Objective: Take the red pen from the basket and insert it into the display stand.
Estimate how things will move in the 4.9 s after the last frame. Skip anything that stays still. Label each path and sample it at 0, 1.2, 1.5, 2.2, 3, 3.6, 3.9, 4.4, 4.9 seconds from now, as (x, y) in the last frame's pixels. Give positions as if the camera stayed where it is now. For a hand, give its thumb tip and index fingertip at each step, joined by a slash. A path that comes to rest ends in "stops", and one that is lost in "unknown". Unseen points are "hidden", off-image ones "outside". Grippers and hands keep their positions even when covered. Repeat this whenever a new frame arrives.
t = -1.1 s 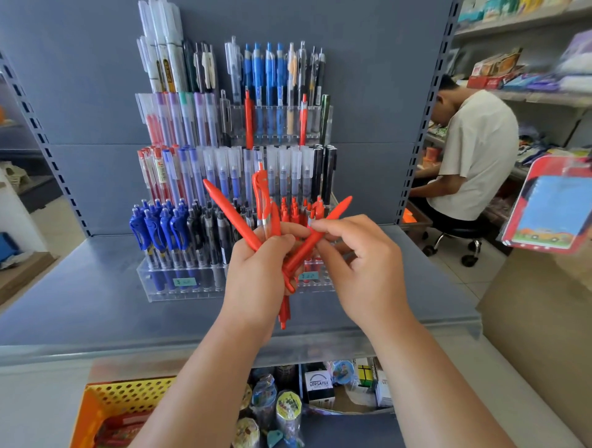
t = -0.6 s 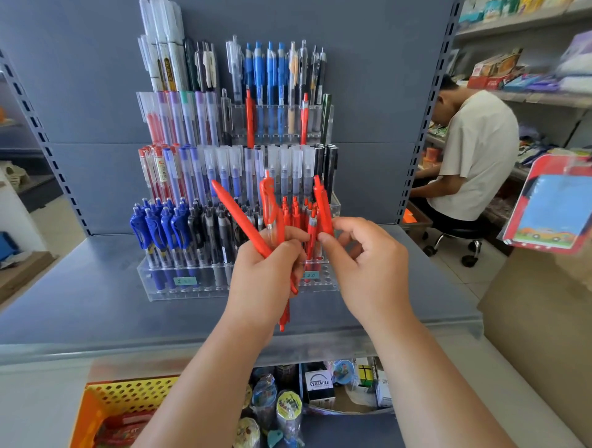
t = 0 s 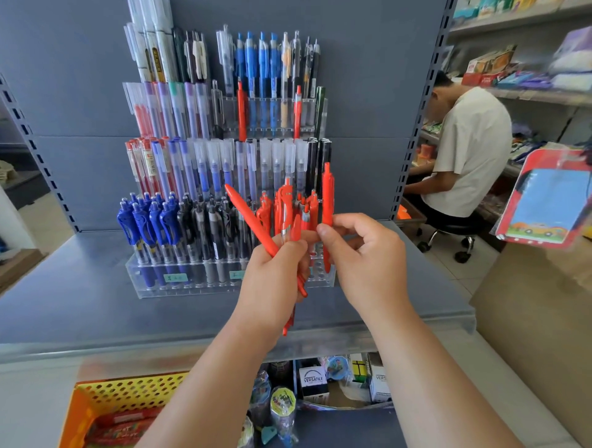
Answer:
red retractable pen: (293, 272) (297, 233) (297, 247) (286, 253) (336, 207) (331, 204) (334, 206) (323, 217) (325, 219)
red retractable pen: (265, 240) (274, 237) (273, 241) (264, 241) (291, 210) (308, 206) (287, 209) (286, 214) (291, 217)
red pen with grey band: (286, 224) (286, 217) (291, 219) (268, 213) (301, 210) (318, 207) (302, 206) (303, 212) (301, 233)
left hand: (301, 240)/(327, 239) (309, 228)/(319, 219) (305, 229)/(317, 216) (289, 212)/(304, 225) (310, 207)/(301, 255) (321, 212)/(326, 243) (301, 204)/(299, 245) (301, 216)/(306, 250) (299, 221)/(315, 229)
right hand: (323, 224)/(323, 222) (326, 215)/(323, 212) (318, 223)/(319, 225) (299, 246)/(295, 228) (330, 216)/(315, 217) (332, 209)/(323, 204) (334, 209)/(328, 205) (322, 223)/(321, 218) (324, 227)/(326, 228)

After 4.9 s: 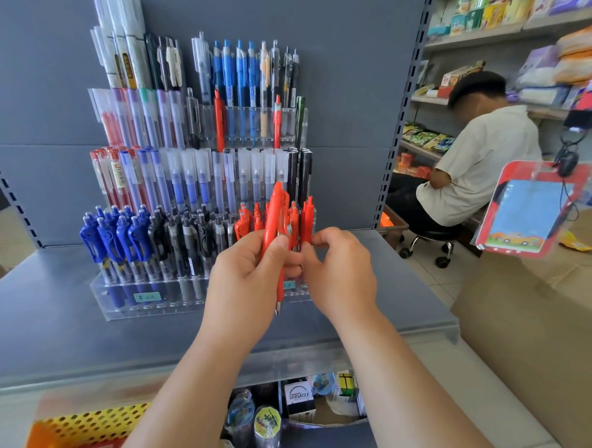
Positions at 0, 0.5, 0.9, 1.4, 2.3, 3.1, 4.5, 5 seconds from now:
red retractable pen: (271, 231) (265, 231) (286, 227) (307, 232) (283, 231) (311, 229) hidden hidden
red pen with grey band: (281, 248) (276, 233) (284, 210) (267, 235) (250, 233) (275, 233) (302, 237) (295, 237)
left hand: (279, 235)/(296, 242) (271, 231)/(290, 240) (285, 261)/(284, 193) (302, 250)/(296, 245) (280, 229)/(289, 213) (267, 235)/(298, 230) (267, 243)/(283, 233) (250, 248)/(265, 229)
right hand: (306, 239)/(309, 240) (311, 236)/(310, 235) (279, 227)/(282, 240) (312, 222)/(300, 235) (284, 243)/(286, 245) (310, 236)/(312, 231) (301, 228)/(304, 220) (286, 228)/(294, 226)

